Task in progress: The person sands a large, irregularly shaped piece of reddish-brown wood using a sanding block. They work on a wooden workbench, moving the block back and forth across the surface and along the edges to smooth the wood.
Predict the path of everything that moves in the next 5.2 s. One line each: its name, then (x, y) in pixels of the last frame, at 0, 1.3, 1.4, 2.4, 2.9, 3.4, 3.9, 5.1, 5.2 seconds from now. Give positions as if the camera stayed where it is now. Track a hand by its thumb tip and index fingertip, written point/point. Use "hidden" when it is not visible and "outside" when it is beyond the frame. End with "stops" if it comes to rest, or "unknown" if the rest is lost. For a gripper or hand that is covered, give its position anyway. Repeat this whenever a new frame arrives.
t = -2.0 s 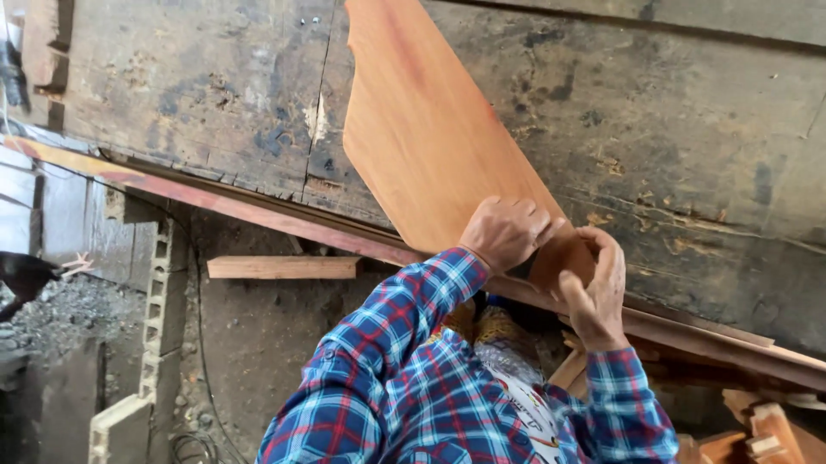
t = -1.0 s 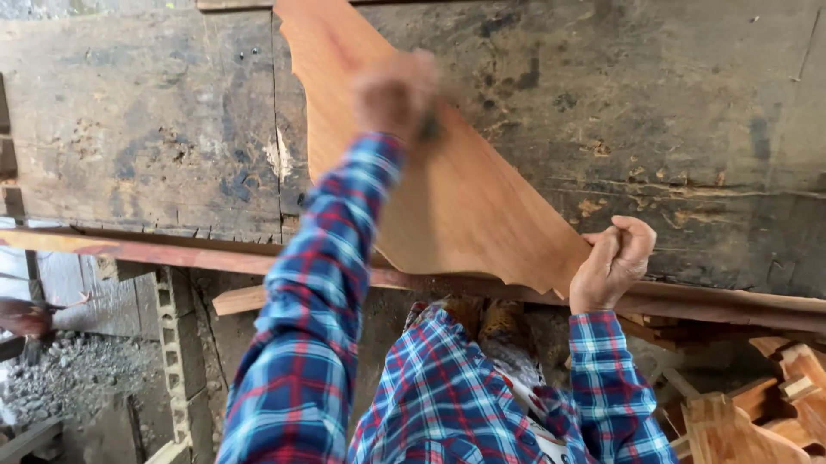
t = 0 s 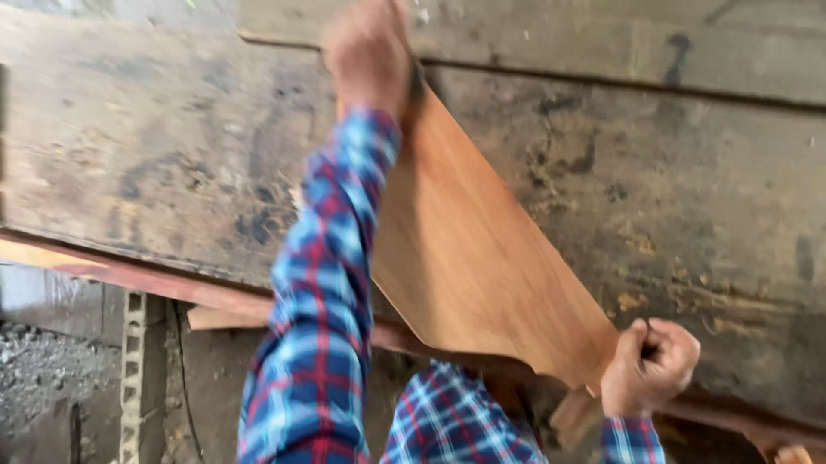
shaped reddish-brown wooden board: (471, 245) (447, 260) (445, 270) (540, 313) (509, 279) (464, 263) (455, 261) (463, 233) (462, 236)
sanding block: (394, 75) (353, 362) (360, 367) (466, 422) (509, 401) (455, 382) (448, 372) (445, 291) (456, 310)
left hand: (403, 20)/(396, 38) (315, 326)/(316, 321) (329, 334)/(331, 327) (440, 373)/(439, 409) (498, 350)/(481, 366) (434, 340)/(431, 358) (438, 316)/(429, 342) (434, 234)/(434, 248) (457, 254)/(456, 271)
right hand: (644, 325)/(656, 327) (551, 409)/(585, 343) (552, 431)/(589, 354) outside/(616, 429) (586, 445)/(589, 397) (535, 425)/(560, 399) (564, 419)/(612, 383) (511, 381)/(543, 326) (518, 382)/(548, 325)

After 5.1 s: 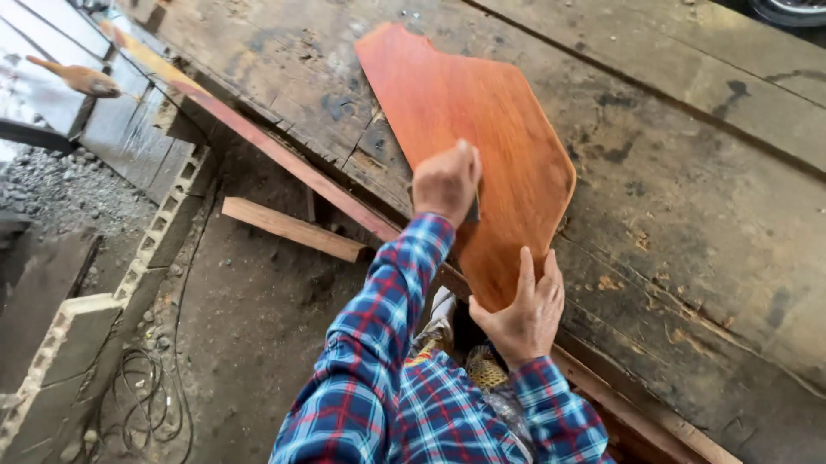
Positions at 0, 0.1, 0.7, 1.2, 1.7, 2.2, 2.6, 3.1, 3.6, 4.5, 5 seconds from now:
shaped reddish-brown wooden board: (493, 155) (491, 157) (478, 139) (488, 141) (500, 157) (498, 157) (503, 160) (496, 154) (498, 145) (501, 162) (494, 147)
sanding block: (458, 200) (460, 217) (410, 104) (443, 143) (459, 194) (460, 59) (460, 161) (467, 55) (454, 194) (460, 169) (467, 63)
left hand: (471, 147)/(465, 160) (481, 171)/(474, 184) (410, 57)/(409, 70) (449, 80)/(441, 95) (480, 155)/(472, 160) (478, 9)/(471, 3) (491, 106)/(483, 104) (488, 2)/outside (493, 167)/(485, 168) (485, 122)/(479, 129) (482, 18)/(486, 3)
right hand: (478, 299)/(524, 248) (484, 303)/(528, 252) (466, 275)/(491, 212) (453, 263)/(491, 211) (504, 231)/(513, 204) (513, 187)/(530, 147) (513, 183)/(533, 148) (515, 184)/(534, 145) (513, 190)/(530, 154) (531, 180)/(532, 150) (531, 180)/(536, 147)

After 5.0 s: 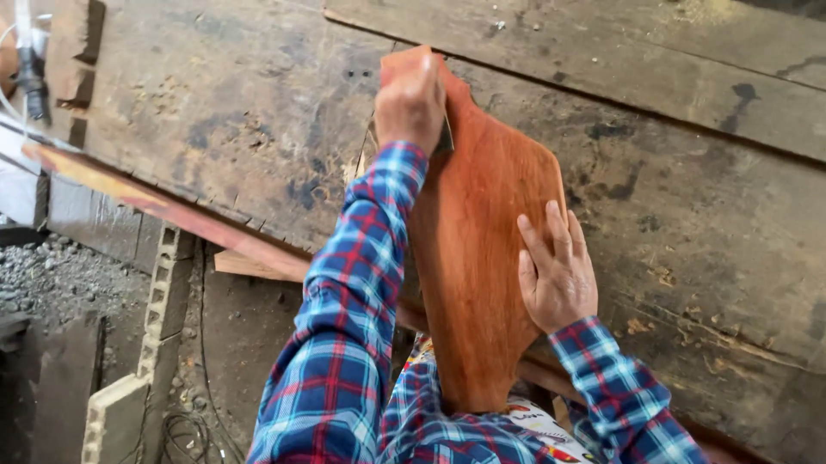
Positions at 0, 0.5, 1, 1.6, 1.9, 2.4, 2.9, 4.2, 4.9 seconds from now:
shaped reddish-brown wooden board: (478, 226) (480, 235) (488, 238) (477, 241) (491, 241) (486, 231) (476, 236) (488, 240) (491, 235)
sanding block: (426, 129) (419, 128) (452, 247) (410, 64) (448, 276) (422, 132) (405, 95) (423, 141) (429, 173)
left hand: (431, 78)/(431, 63) (417, 83)/(420, 81) (469, 199)/(464, 197) (418, 15)/(420, 20) (468, 223)/(465, 237) (427, 72)/(419, 61) (407, 58)/(415, 65) (424, 121)/(433, 122) (438, 122)/(433, 110)
right hand: (525, 254)/(522, 220) (524, 254)/(521, 223) (528, 256)/(520, 224) (526, 256)/(520, 224) (527, 249)/(519, 219) (529, 255)/(528, 224) (530, 252)/(527, 224) (535, 256)/(529, 228) (537, 261)/(535, 232)

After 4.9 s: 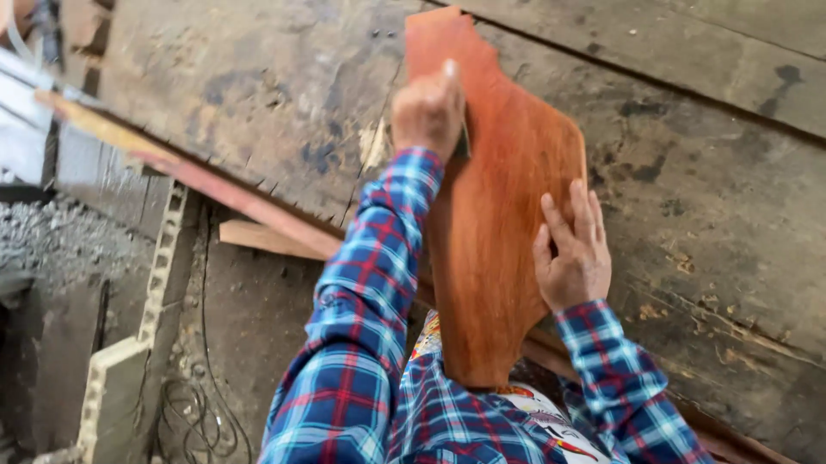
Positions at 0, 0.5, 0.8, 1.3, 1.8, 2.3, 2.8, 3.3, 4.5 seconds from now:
sanding block: (441, 135) (452, 157) (457, 169) (464, 169) (432, 38) (456, 299) (426, 70) (454, 131) (438, 108)
right hand: (546, 228)/(546, 198) (542, 223)/(541, 195) (550, 221)/(545, 193) (558, 228)/(554, 198) (549, 224)/(546, 199) (555, 224)/(551, 197) (552, 232)/(548, 205) (562, 223)/(557, 195) (558, 232)/(554, 206)

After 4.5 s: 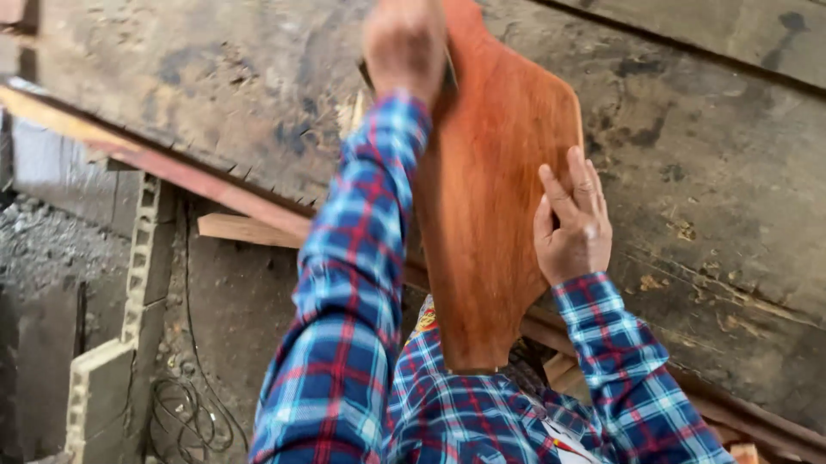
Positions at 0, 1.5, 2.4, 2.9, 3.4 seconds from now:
sanding block: (419, 71) (401, 8) (406, 15) (436, 153) (424, 48)
left hand: (423, 30)/(436, 42) outside outside (452, 90)/(450, 96) outside

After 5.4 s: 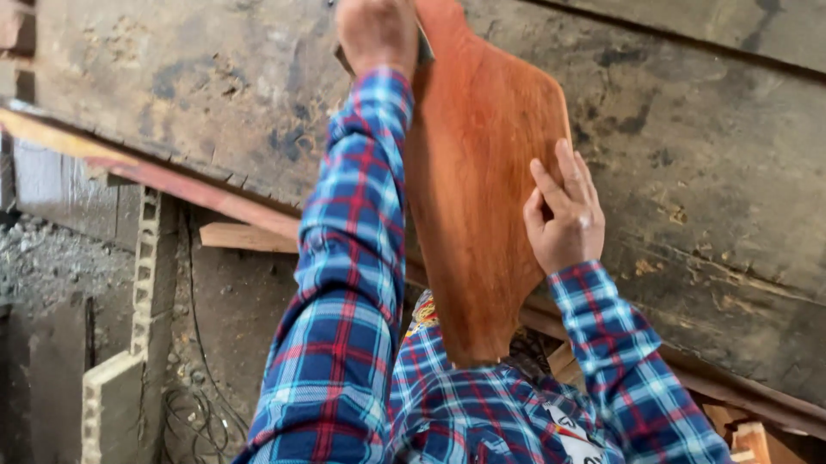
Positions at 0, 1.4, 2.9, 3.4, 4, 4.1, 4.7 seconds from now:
sanding block: (392, 46) hidden (388, 31) (451, 280) (396, 18) (391, 6) (455, 257)

